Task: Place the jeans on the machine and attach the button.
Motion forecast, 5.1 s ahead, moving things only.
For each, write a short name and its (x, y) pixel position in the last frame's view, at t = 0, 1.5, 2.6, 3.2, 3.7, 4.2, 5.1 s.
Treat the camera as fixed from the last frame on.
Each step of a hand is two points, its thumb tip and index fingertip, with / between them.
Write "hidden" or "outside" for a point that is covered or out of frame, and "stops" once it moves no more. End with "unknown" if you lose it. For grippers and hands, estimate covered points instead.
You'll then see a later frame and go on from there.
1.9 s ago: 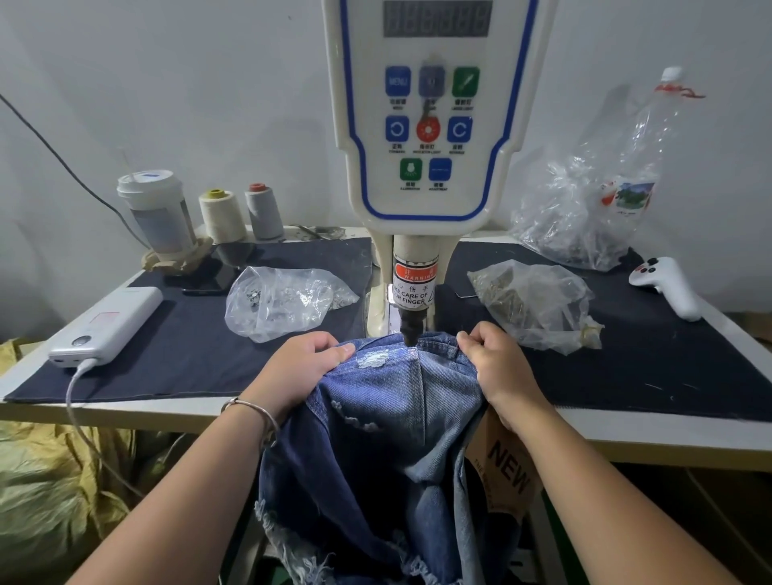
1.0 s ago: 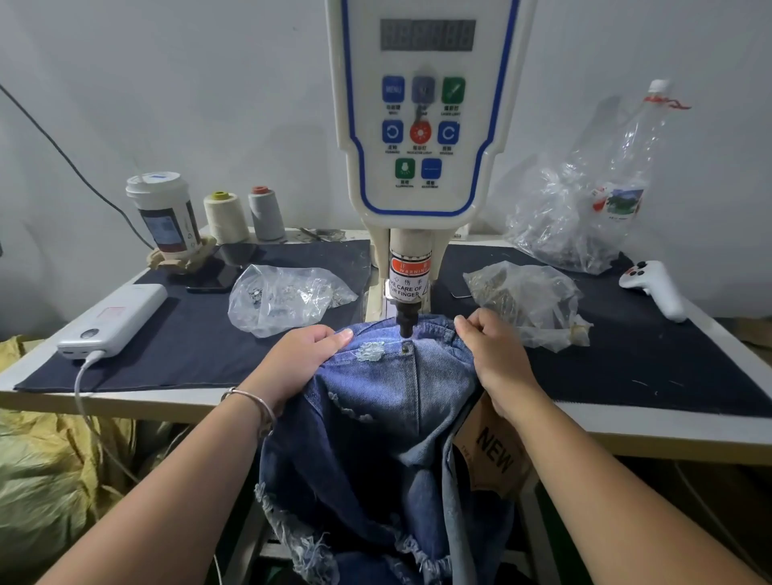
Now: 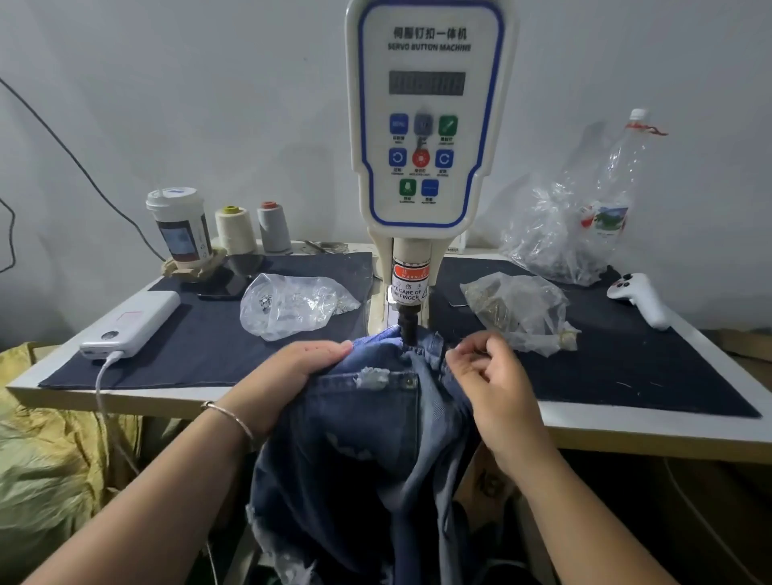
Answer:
blue denim jeans with paper tag: (368, 458) (444, 568) (436, 544) (437, 538) (443, 544) (442, 547) (441, 540)
left hand: (354, 341)/(365, 358) (398, 490)/(414, 486) (406, 497)/(447, 457) (368, 458)/(423, 447) (424, 473)/(475, 443) (447, 495)/(468, 453) (457, 471)/(477, 436)
right hand: (446, 346)/(454, 350) (484, 519)/(451, 441) (511, 431)/(477, 409) (546, 485)/(549, 485) (566, 470)/(564, 466) (511, 469)/(484, 473) (500, 529)/(537, 526)

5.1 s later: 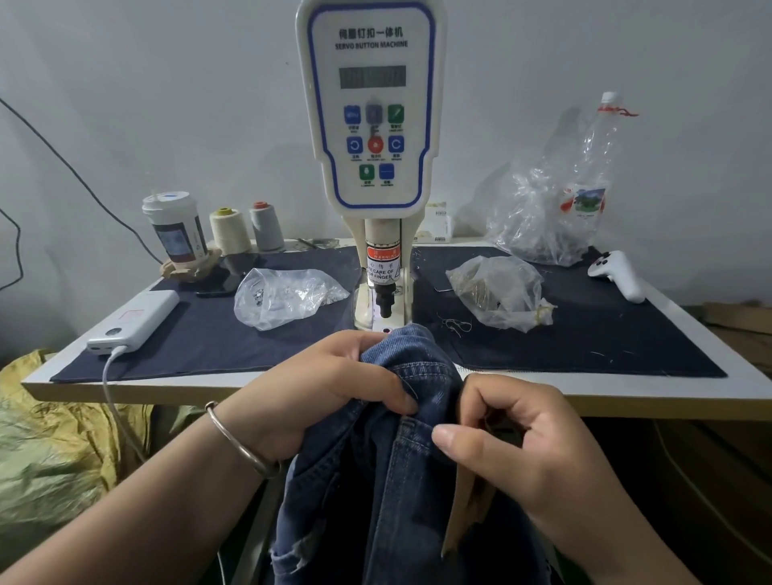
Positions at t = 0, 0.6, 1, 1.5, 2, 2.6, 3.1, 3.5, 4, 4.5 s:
blue denim jeans with paper tag: (398, 470) (386, 463) (396, 471) (379, 457) (395, 468) (334, 435) (305, 409) (303, 414) (304, 420) (306, 420)
left hand: (413, 415)/(438, 390) (392, 396)/(417, 377) (369, 434)/(400, 339) (389, 343)/(340, 376) (350, 435)/(369, 420) (336, 367)/(341, 361) (324, 341)/(312, 356) stops
right hand: (437, 447)/(480, 455) (420, 448)/(438, 388) (437, 427)/(421, 400) (445, 412)/(425, 373) (439, 466)/(401, 359) (523, 305)/(509, 301) (491, 300)/(491, 300) stops

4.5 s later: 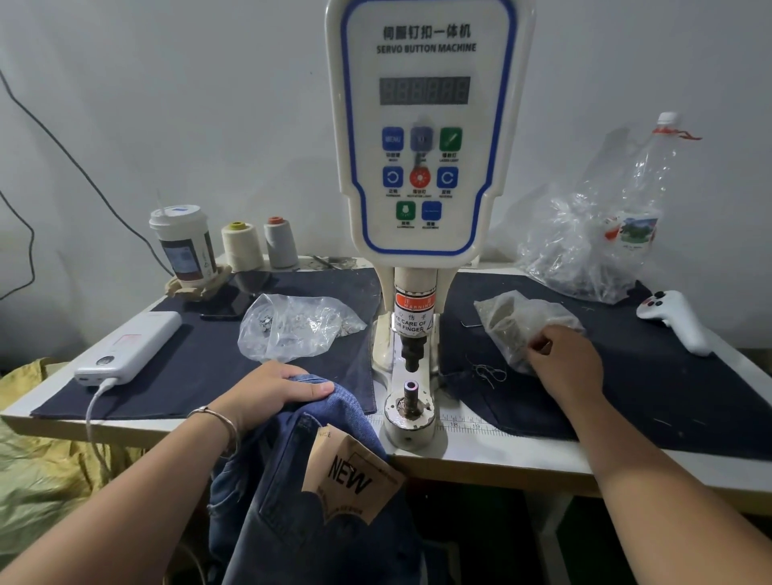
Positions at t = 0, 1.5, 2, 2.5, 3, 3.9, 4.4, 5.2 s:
small metal button cap: hidden hidden (531, 349) (430, 377) (409, 374) stops
right hand: (528, 347)/(530, 350) (541, 337)/(539, 341) (528, 358)/(526, 354) (429, 381)/(429, 372) (410, 382)/(413, 365) (426, 378)/(424, 368) (429, 379)/(426, 365) (434, 377)/(430, 368)

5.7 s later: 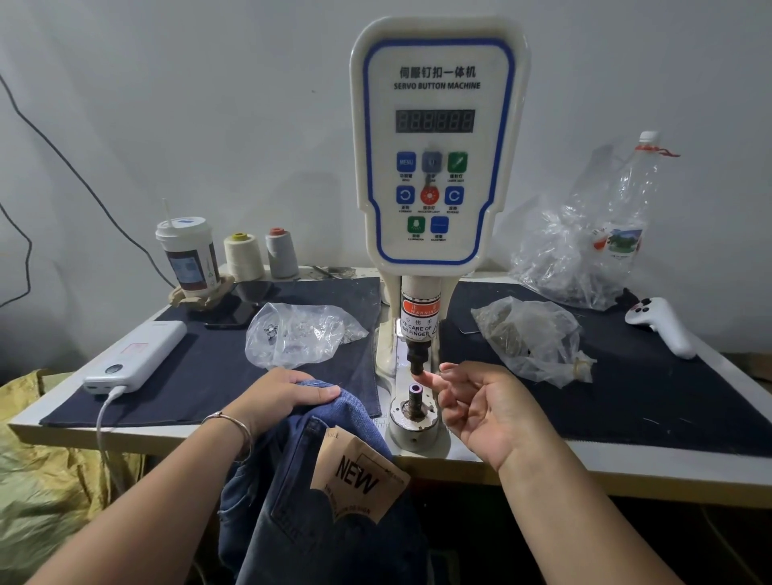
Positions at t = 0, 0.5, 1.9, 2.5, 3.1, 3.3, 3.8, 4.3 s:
blue denim jeans with paper tag: (321, 489) (320, 491) (290, 477) (293, 478) (292, 480) (289, 479) stops
left hand: (340, 388)/(325, 404) (339, 388)/(323, 406) (313, 387)/(314, 388) stops
right hand: (437, 383)/(439, 374) (447, 393)/(441, 379) (307, 318)/(307, 310) (298, 330)/(299, 312) stops

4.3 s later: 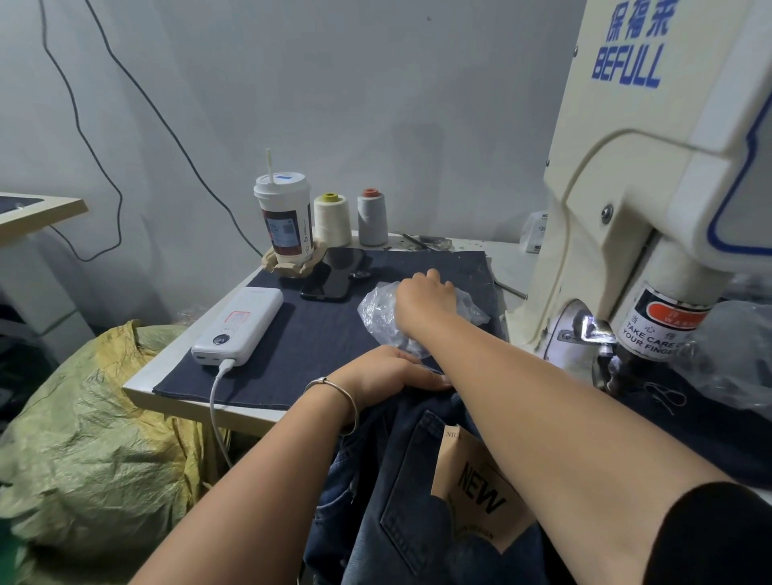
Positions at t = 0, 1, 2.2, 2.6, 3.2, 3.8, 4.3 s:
blue denim jeans with paper tag: (425, 492) (425, 496) (469, 519) (474, 522) (476, 524) (468, 526) (470, 528)
small silver button backing: hidden hidden hidden (715, 442) (716, 439) (638, 404) (600, 399)
left hand: (448, 384)/(447, 388) (449, 381)/(446, 387) (496, 397)/(468, 413) (499, 403)/(471, 410) (504, 405)/(473, 407) (483, 389)/(467, 410) (486, 389)/(474, 413)
right hand: (406, 310)/(405, 289) (408, 295)/(402, 285) (747, 433)/(718, 425) (739, 430)/(738, 441) (710, 444)/(728, 445) (639, 414)/(653, 416) (599, 404)/(614, 403)

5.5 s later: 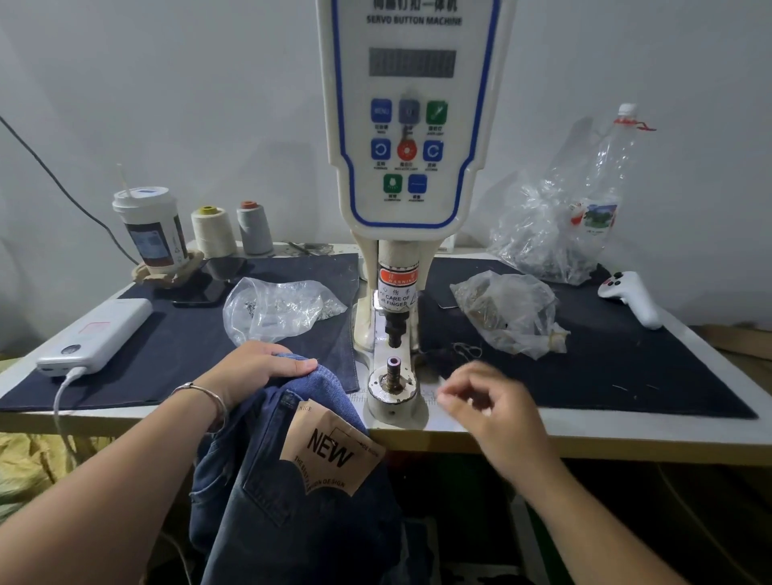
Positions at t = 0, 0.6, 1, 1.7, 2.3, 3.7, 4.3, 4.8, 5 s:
blue denim jeans with paper tag: (296, 476) (312, 518) (417, 560) (448, 546) (416, 476) (416, 455) (403, 441) (400, 446) (400, 448)
left hand: (317, 360)/(301, 380) (381, 440)/(358, 456) (435, 403)/(438, 437) (385, 512)/(412, 486) (369, 347)/(350, 376) (364, 330)/(345, 355) (360, 340)/(368, 349) (358, 371)/(373, 366) (359, 367)/(376, 356)
right hand: (437, 396)/(440, 404) (383, 559)/(411, 382) (510, 485)/(425, 476) (509, 486)/(466, 449) (433, 352)/(443, 373) (459, 405)/(456, 397) (449, 352)/(430, 339) (432, 342)/(435, 354) (434, 346)/(433, 351)

